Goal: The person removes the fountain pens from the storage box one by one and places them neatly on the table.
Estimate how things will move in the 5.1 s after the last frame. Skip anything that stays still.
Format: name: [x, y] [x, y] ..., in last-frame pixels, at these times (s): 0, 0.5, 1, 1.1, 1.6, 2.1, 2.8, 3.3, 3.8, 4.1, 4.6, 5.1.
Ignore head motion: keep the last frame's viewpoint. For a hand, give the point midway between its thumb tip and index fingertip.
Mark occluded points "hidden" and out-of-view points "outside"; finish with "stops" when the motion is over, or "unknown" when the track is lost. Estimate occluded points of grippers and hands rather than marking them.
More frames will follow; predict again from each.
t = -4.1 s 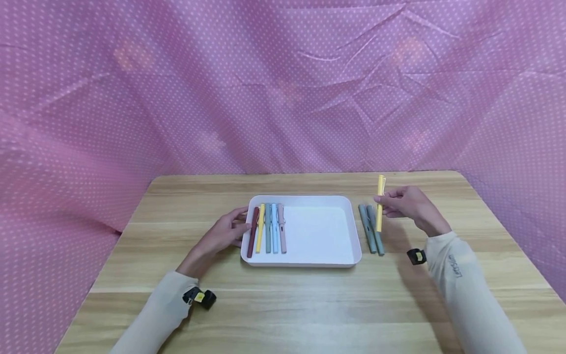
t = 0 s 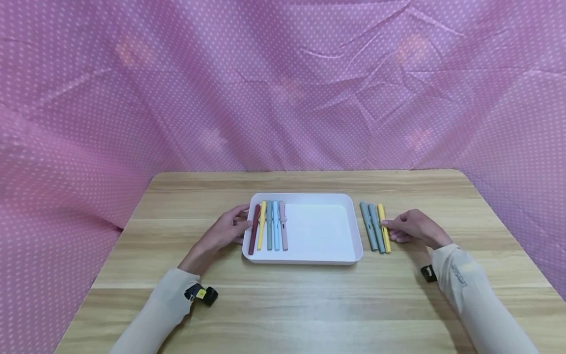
right hand: [381, 228] [394, 219] [392, 205] [389, 203] [362, 194] [328, 192] [299, 203] [290, 209] [284, 218] [283, 220] stops

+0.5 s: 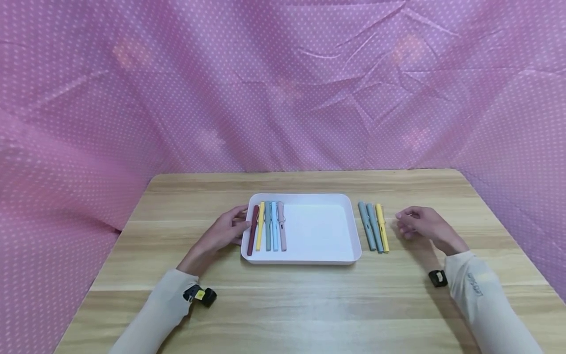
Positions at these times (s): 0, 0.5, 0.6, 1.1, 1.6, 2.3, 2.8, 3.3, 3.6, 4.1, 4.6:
right hand: [393, 218] [390, 204] [387, 202] [360, 193] [326, 192] [298, 203] [289, 209] [282, 219] [281, 220] stops

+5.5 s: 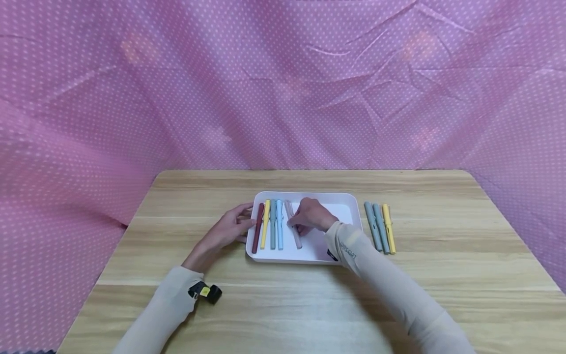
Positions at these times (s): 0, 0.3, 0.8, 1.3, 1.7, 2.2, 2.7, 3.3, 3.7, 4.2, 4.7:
pale pink fountain pen: [294, 224] [294, 225] [298, 218] [306, 212] [316, 207] [331, 206] [349, 206] [374, 209] [390, 216] [397, 226] [399, 229]
right hand: [287, 224] [287, 224] [293, 217] [299, 211] [310, 206] [324, 203] [343, 203] [369, 207] [384, 213] [393, 224] [393, 230]

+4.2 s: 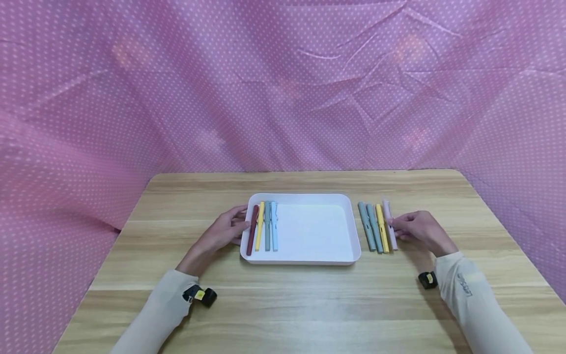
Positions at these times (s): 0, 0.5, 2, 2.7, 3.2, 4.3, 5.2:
right hand: [385, 224] [386, 230] [383, 231] [383, 232] [384, 231] [376, 203] [335, 196]

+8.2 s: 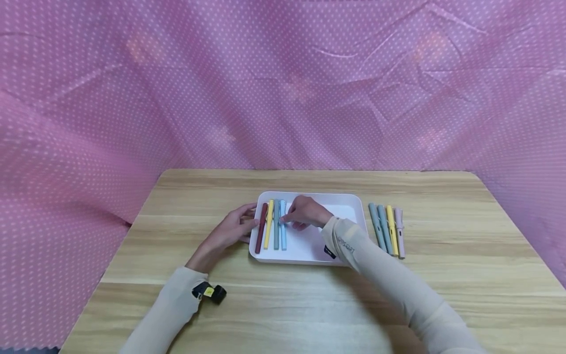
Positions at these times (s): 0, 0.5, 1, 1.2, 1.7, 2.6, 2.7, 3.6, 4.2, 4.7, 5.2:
light blue fountain pen: [283, 225] [285, 231] [289, 231] [290, 232] [292, 231] [294, 229] [295, 227] [302, 221] [317, 213] [329, 210] [342, 211]
left hand: [255, 212] [258, 222] stops
right hand: [281, 220] [285, 231] [288, 232] [289, 231] [289, 232] [294, 229] [294, 228] [300, 223] [317, 214] [330, 212] [343, 212]

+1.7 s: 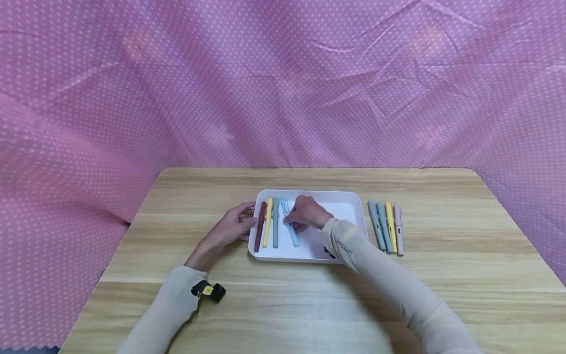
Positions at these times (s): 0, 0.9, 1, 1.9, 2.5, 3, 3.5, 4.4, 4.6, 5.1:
light blue fountain pen: [290, 222] [292, 220] [292, 219] [299, 213] [315, 206] [326, 204] [339, 205] [368, 208] [375, 212] [390, 216]
right hand: [284, 221] [288, 219] [288, 217] [293, 212] [310, 204] [322, 203] [335, 203] [364, 206] [370, 209] [387, 213]

